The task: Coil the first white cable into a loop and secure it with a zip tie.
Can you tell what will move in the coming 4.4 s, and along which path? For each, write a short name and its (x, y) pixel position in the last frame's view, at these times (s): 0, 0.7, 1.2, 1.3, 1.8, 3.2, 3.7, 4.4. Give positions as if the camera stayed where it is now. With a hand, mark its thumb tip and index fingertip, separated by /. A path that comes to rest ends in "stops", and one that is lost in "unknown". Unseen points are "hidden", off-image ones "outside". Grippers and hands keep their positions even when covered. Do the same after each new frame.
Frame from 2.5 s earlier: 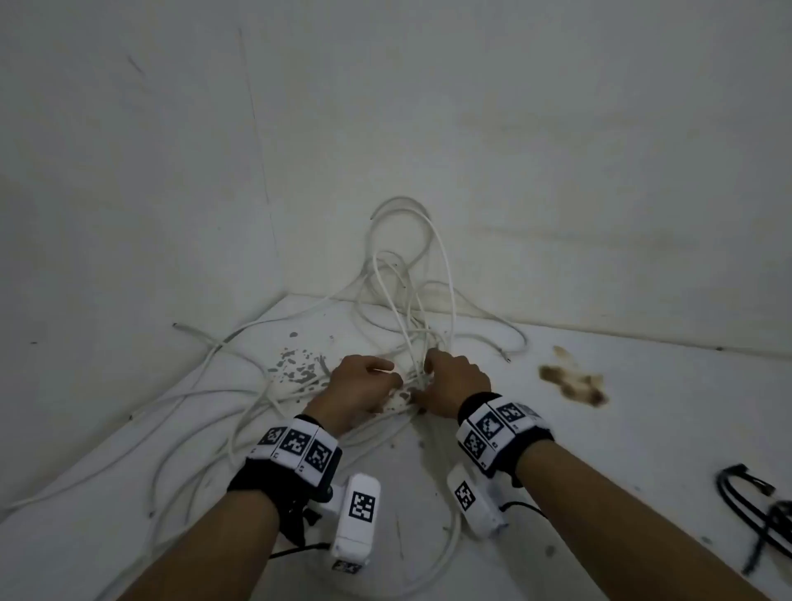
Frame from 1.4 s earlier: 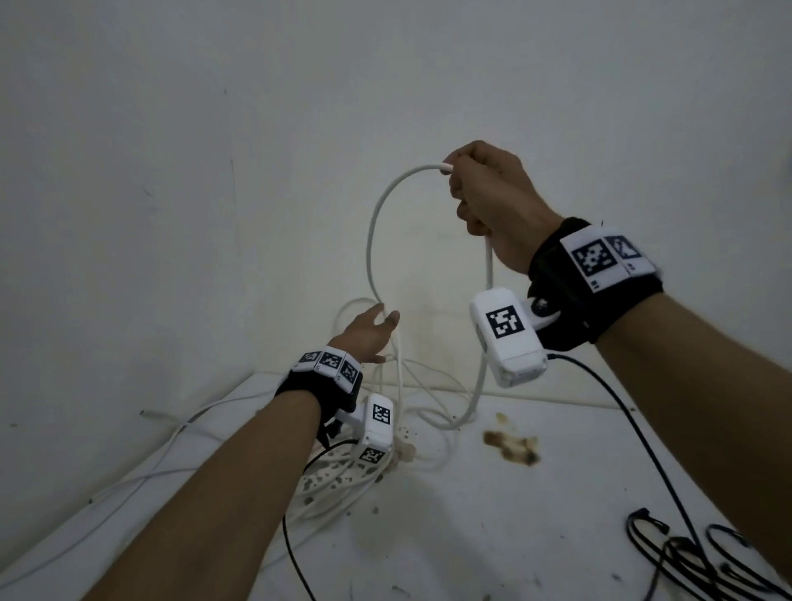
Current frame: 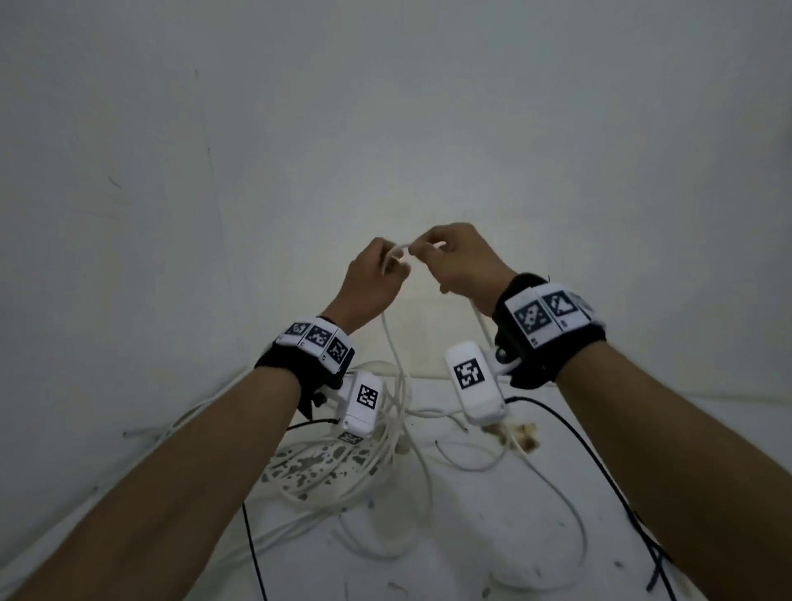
white cable: (403, 248) (431, 150) (458, 236) (466, 242) (448, 315) (454, 362) (429, 376) (422, 376)
left hand: (400, 272)/(399, 273) (372, 136)/(388, 178) (445, 256)/(440, 284) (434, 307)/(451, 346) (378, 298)/(388, 303) (426, 346)/(419, 373) (406, 348)/(396, 375) (396, 345)/(374, 366)
right hand: (413, 235)/(409, 244) (465, 300)/(464, 314) (429, 264)/(418, 280) (434, 267)/(425, 281) (475, 334)/(484, 357) (471, 341)/(456, 339) (479, 297)/(489, 329) (421, 343)/(423, 331)

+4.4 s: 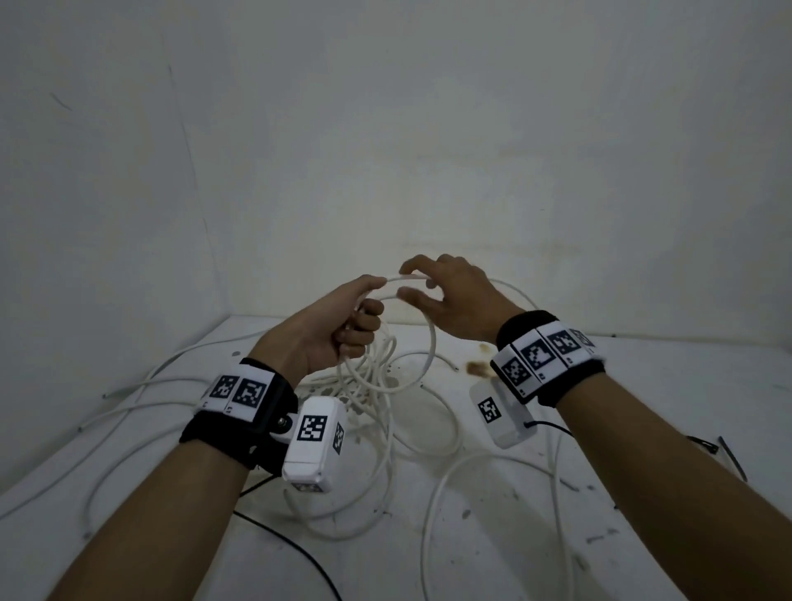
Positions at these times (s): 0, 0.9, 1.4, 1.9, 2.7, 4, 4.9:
white cable: (408, 316) (401, 311) (390, 317) (385, 325) (347, 297) (389, 314) (343, 273)
left hand: (382, 283)/(359, 304) (374, 283)/(342, 302) (356, 280)/(347, 301) (362, 290)/(342, 309) (298, 222)/(304, 228) (369, 258)/(340, 284) (305, 239)/(294, 247)
right hand: (408, 282)/(410, 271) (426, 264)/(445, 283) (427, 267)/(444, 289) (436, 257)/(453, 280) (405, 327)/(448, 343) (430, 269)/(447, 310) (450, 337)/(463, 347)

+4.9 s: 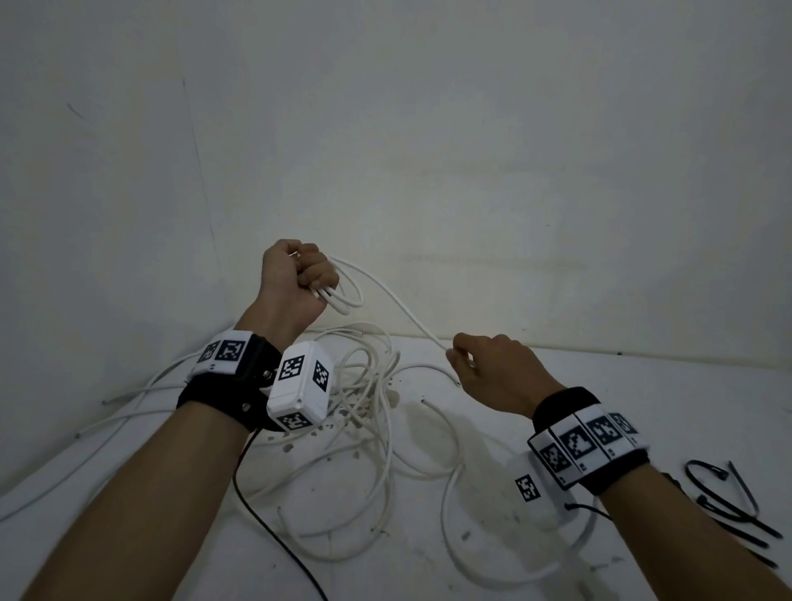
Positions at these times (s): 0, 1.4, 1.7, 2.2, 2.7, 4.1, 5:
white cable: (346, 285) (388, 305) (371, 295) (365, 301) (383, 336) (414, 312) (400, 300)
left hand: (309, 251)/(298, 259) (353, 255)/(346, 288) (333, 246)/(327, 279) (324, 251)/(328, 264) (389, 266)/(422, 303) (391, 292)/(365, 298) (370, 257)/(350, 281)
right hand: (453, 351)/(466, 362) (411, 305)/(413, 292) (433, 275)/(430, 294) (416, 350)/(445, 380) (388, 307)/(399, 315) (438, 316)/(433, 313) (457, 327)/(448, 337)

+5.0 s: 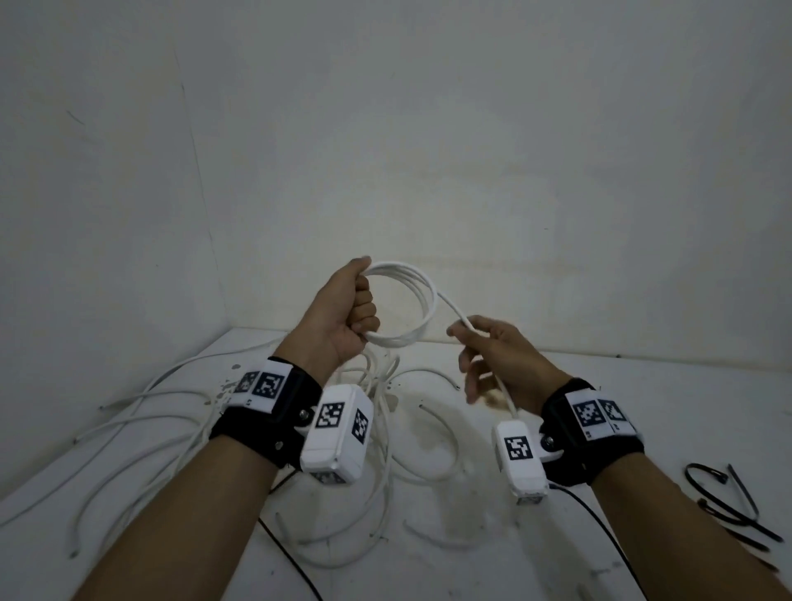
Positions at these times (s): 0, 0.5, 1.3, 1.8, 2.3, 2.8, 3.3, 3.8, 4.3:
white cable: (398, 304) (334, 265) (414, 337) (412, 324) (412, 308) (413, 312) (413, 318) (415, 312) (413, 303)
left hand: (369, 261)/(349, 285) (301, 232)/(310, 243) (415, 261)/(410, 313) (406, 278)/(375, 300) (382, 263)/(365, 301) (402, 262)/(372, 304) (399, 271)/(375, 307) (394, 266)/(366, 304) (388, 253)/(364, 293)
right hand: (456, 330)/(447, 341) (443, 353)/(452, 364) (423, 249)/(430, 268) (453, 282)/(427, 292) (458, 271)/(437, 304) (452, 285)/(448, 308) (454, 283)/(447, 292) (434, 311)/(449, 294) (466, 283)/(439, 313)

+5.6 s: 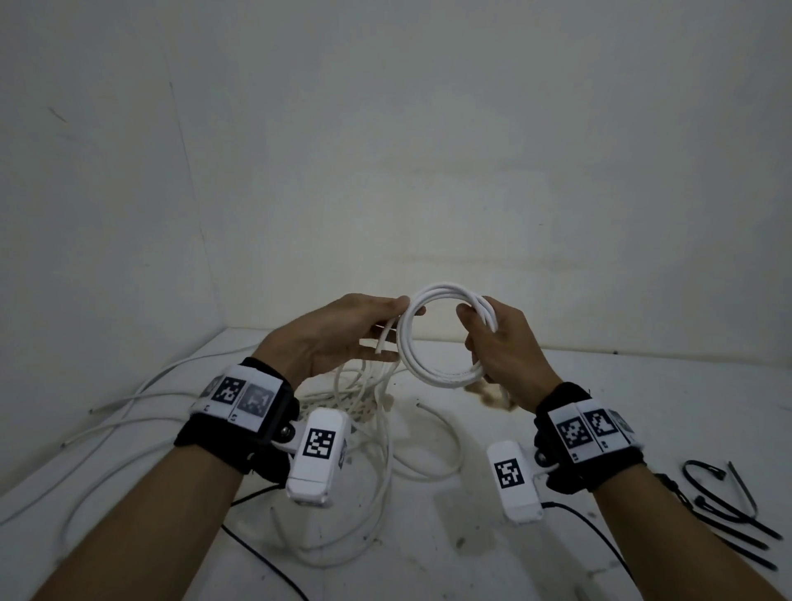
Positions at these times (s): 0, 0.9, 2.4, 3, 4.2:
white cable: (445, 335) (441, 320) (460, 333) (437, 347) (436, 355)
left hand: (408, 300)/(422, 321) (409, 309)/(406, 301) (397, 338)/(411, 335) (404, 349)/(411, 368) (434, 324)/(410, 336)
right hand: (461, 304)/(465, 325) (467, 300)/(467, 317) (484, 308)/(497, 329) (454, 313)/(470, 332) (470, 359)/(461, 350)

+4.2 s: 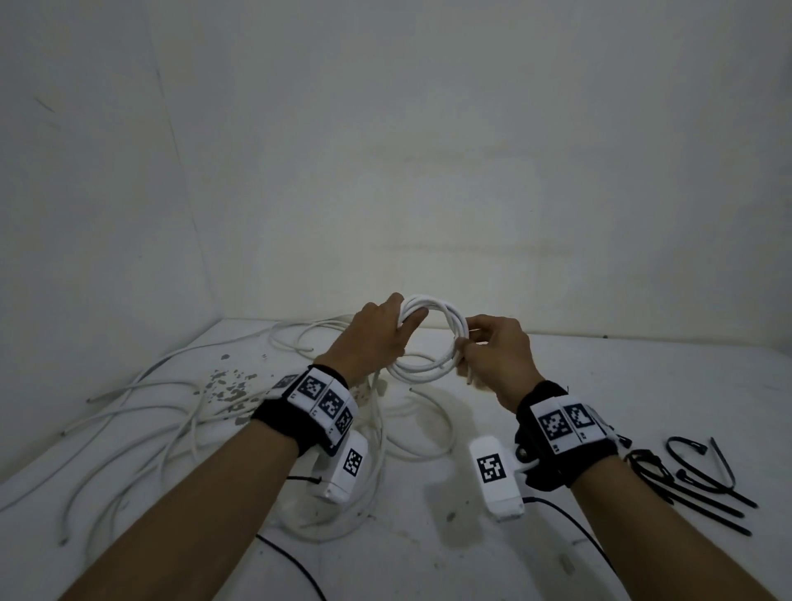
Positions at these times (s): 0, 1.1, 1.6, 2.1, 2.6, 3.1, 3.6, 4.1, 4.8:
white cable: (427, 340) (550, 383) (551, 410) (548, 409) (558, 404) (516, 397) (465, 368) (452, 374) (441, 365)
black zip tie: hidden hidden hidden (624, 427) (616, 371) (536, 359) (456, 325) (467, 333) (468, 325)
left hand: (425, 309)/(402, 321) (567, 330)/(543, 359) (553, 351)/(536, 384) (544, 347)/(533, 384) (553, 342)/(546, 379) (497, 355)/(505, 376) (459, 323)/(469, 327) (453, 328)/(462, 330) (453, 321)/(463, 315)
right hand: (461, 343)/(452, 334) (636, 428)/(634, 433) (593, 453)/(606, 451) (615, 407)/(625, 418) (611, 381)/(613, 381) (523, 371)/(534, 378) (472, 358)/(473, 355) (477, 317)/(474, 314) (480, 310)/(467, 302)

